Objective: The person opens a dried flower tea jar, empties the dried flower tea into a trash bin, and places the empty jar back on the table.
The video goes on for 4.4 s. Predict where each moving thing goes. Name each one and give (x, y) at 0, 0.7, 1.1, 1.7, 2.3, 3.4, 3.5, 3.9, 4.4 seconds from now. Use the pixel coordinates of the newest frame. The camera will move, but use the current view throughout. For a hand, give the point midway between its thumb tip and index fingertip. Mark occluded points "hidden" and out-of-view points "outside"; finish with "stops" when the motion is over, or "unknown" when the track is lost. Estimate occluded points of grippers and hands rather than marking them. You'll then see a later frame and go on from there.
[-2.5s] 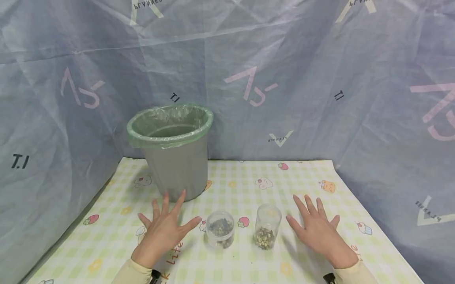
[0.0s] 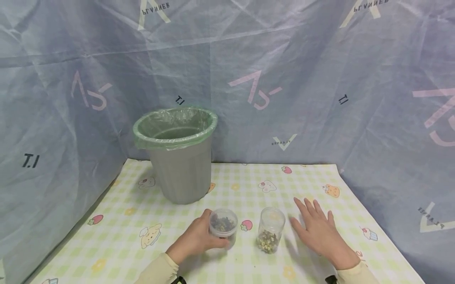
short clear plastic jar: (223, 231) (222, 208) (219, 196) (224, 183) (233, 183) (237, 190) (237, 190) (235, 191) (233, 194)
round translucent jar lid: (223, 221) (225, 199) (223, 188) (231, 177) (246, 177) (248, 184) (248, 184) (245, 184) (244, 187)
dried flower tea: (223, 228) (223, 208) (218, 197) (221, 185) (230, 184) (235, 192) (235, 192) (233, 193) (231, 197)
left hand: (223, 229) (222, 205) (221, 194) (228, 184) (239, 182) (241, 192) (240, 192) (239, 193) (240, 198)
right hand: (292, 209) (294, 196) (292, 186) (280, 173) (260, 167) (244, 180) (244, 180) (242, 180) (238, 184)

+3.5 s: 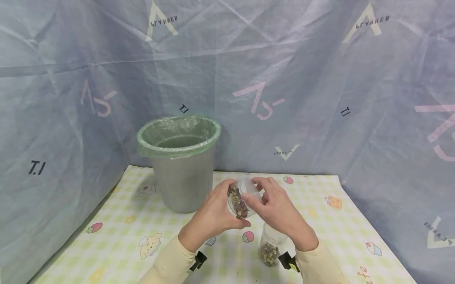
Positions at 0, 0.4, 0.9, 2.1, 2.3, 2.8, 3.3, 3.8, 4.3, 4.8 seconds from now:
right hand: (248, 190) (246, 189) (242, 193) (244, 190) (243, 191) (244, 191) (244, 194) (248, 199) (249, 201) (246, 186)

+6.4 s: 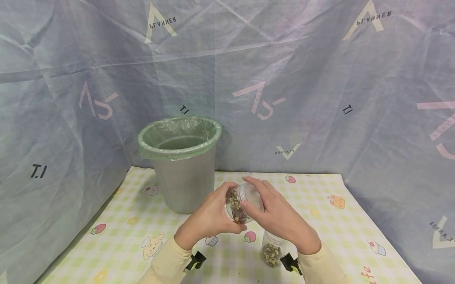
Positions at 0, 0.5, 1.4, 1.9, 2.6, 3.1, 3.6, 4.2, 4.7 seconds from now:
short clear plastic jar: (238, 204) (237, 204) (237, 203) (236, 202) (224, 187) (207, 178) (191, 170) (175, 164) (173, 163)
round translucent jar lid: (251, 199) (251, 198) (252, 198) (252, 196) (255, 196) (249, 204) (235, 218) (220, 238) (219, 248)
dried flower tea: (237, 207) (236, 207) (236, 206) (234, 204) (221, 191) (205, 180) (192, 174) (177, 169) (175, 167)
left hand: (243, 207) (243, 208) (243, 207) (240, 205) (226, 192) (211, 183) (197, 175) (184, 168) (182, 167)
right hand: (243, 191) (243, 193) (247, 195) (249, 194) (249, 194) (242, 201) (226, 214) (215, 236) (214, 248)

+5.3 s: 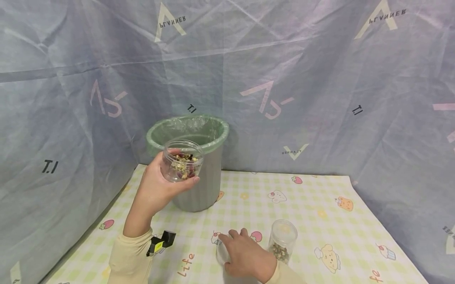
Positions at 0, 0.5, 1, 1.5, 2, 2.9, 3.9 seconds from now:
short clear plastic jar: (182, 163) (181, 163) (179, 162) (174, 160) (161, 158) (154, 155) (157, 154)
dried flower tea: (184, 166) (183, 167) (181, 166) (176, 164) (163, 162) (156, 159) (159, 159)
left hand: (190, 165) (189, 165) (188, 164) (183, 164) (170, 161) (164, 156) (167, 156)
right hand: (223, 254) (223, 256) (223, 256) (216, 248) (216, 212) (208, 146) (199, 152)

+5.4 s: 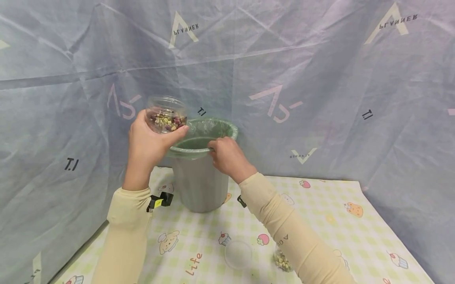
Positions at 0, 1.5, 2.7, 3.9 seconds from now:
short clear plastic jar: (166, 115) (179, 113) (190, 128) (199, 130)
dried flower tea: (168, 121) (177, 119) (190, 134) (194, 136)
left hand: (174, 118) (178, 115) (187, 124) (197, 127)

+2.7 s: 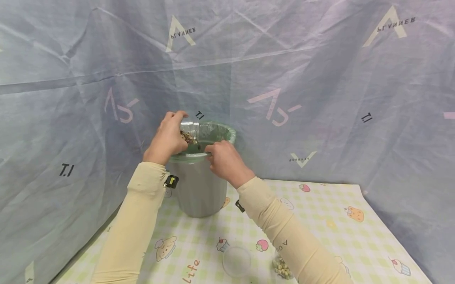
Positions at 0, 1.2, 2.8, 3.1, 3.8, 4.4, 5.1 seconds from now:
short clear plastic jar: (187, 132) (196, 134) (201, 138) (201, 138) (202, 135) (197, 127) (191, 122)
left hand: (184, 128) (194, 131) (202, 133) (201, 134) (201, 132) (194, 125) (184, 122)

